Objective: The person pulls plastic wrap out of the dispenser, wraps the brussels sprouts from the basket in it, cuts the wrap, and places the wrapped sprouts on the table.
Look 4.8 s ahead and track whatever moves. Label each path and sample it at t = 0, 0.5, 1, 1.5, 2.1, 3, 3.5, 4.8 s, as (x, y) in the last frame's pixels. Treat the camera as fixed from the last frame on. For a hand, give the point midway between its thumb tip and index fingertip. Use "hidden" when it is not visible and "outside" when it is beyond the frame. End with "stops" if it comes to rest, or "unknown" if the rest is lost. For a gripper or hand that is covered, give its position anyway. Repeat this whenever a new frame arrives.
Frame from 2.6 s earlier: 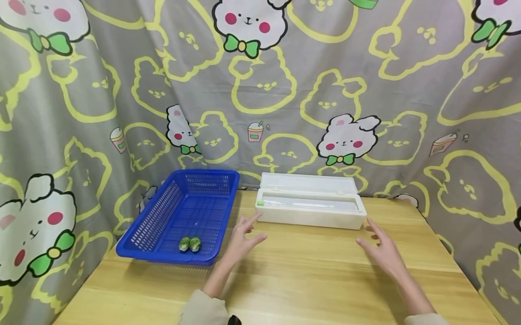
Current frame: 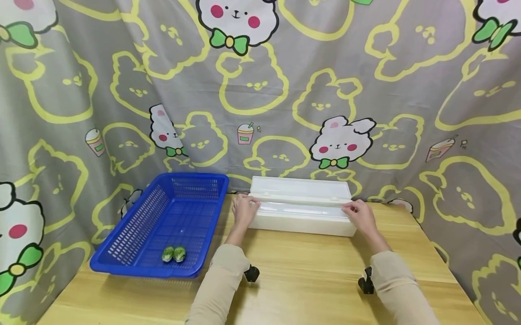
clear plastic wrap sheet: (301, 208) (301, 207) (301, 207) (302, 205) (304, 203) (305, 199) (306, 196) (308, 191)
left hand: (260, 204) (259, 202) (259, 197) (258, 196) (258, 190) (257, 184) (256, 180) (255, 173)
right hand: (345, 208) (347, 206) (349, 203) (350, 198) (353, 193) (358, 186) (361, 181) (369, 172)

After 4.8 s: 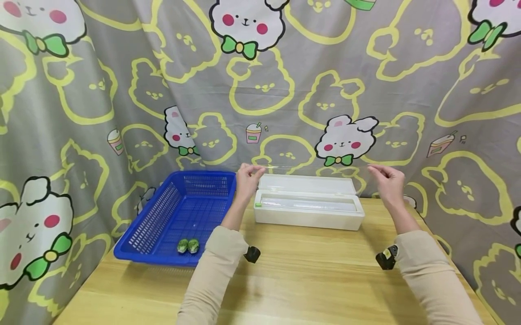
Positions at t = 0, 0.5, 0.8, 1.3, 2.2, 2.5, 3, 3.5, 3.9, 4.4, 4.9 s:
clear plastic wrap sheet: (313, 185) (314, 183) (316, 183) (316, 182) (318, 182) (320, 184) (322, 190) (323, 213) (321, 234) (318, 254) (314, 256)
right hand: (371, 167) (373, 164) (377, 161) (382, 160) (391, 158) (396, 163) (404, 175) (413, 222) (415, 259) (398, 303) (384, 317)

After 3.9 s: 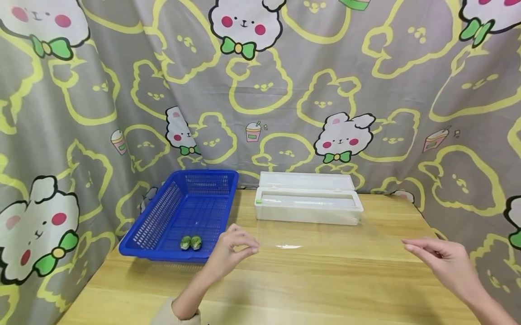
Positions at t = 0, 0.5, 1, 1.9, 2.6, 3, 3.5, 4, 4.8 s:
clear plastic wrap sheet: (319, 227) (317, 247) (313, 250) (312, 251) stops
left hand: (258, 251) (257, 280) (258, 290) (265, 286) (267, 286) (264, 286) (253, 285) (249, 263) (201, 226)
right hand: (409, 249) (394, 292) (381, 307) (365, 295) stops

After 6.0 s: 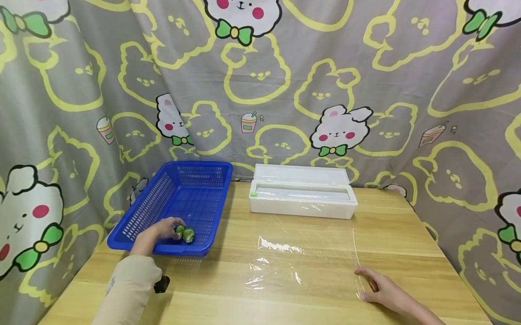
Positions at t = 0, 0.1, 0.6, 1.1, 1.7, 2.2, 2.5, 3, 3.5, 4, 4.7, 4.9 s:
green brussels sprout: (180, 231) (180, 227) (195, 214) (220, 201) (260, 220) (288, 246) (296, 259) (304, 269) (306, 269) (307, 271) (296, 268) (298, 267)
left hand: (179, 234) (181, 230) (197, 213) (223, 200) (263, 222) (292, 249) (301, 263) (309, 273) (311, 274) (311, 277) (290, 275) (280, 277)

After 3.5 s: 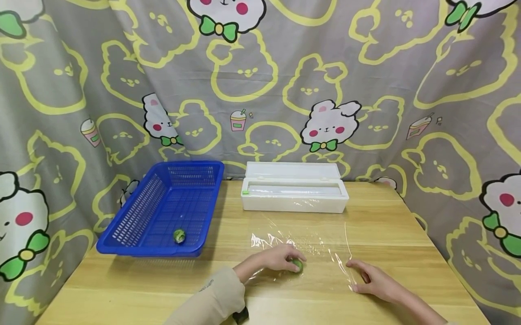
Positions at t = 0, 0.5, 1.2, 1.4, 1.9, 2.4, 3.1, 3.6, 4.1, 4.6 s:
green brussels sprout: (297, 265) (298, 267) (286, 265) stops
left hand: (304, 269) (304, 272) (283, 272) (272, 274) (243, 285) (240, 284) (241, 261) (244, 257) (245, 255) (248, 254)
right hand: (350, 279) (350, 279) (354, 280) (348, 284) (346, 290) (346, 290) (346, 270) stops

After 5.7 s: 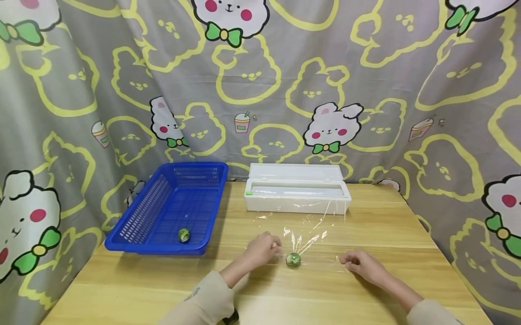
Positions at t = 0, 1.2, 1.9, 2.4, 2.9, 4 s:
clear plastic wrap sheet: (300, 234) (299, 230) (298, 227) (298, 225) (297, 223) (297, 219)
green brussels sprout: (293, 260) (293, 257) (291, 251) (292, 249) (293, 245) (293, 237)
left hand: (279, 253) (292, 260) (291, 254) (292, 251) (292, 246) (295, 241)
right hand: (345, 269) (295, 263) (296, 254) (296, 247) (294, 249) (297, 236)

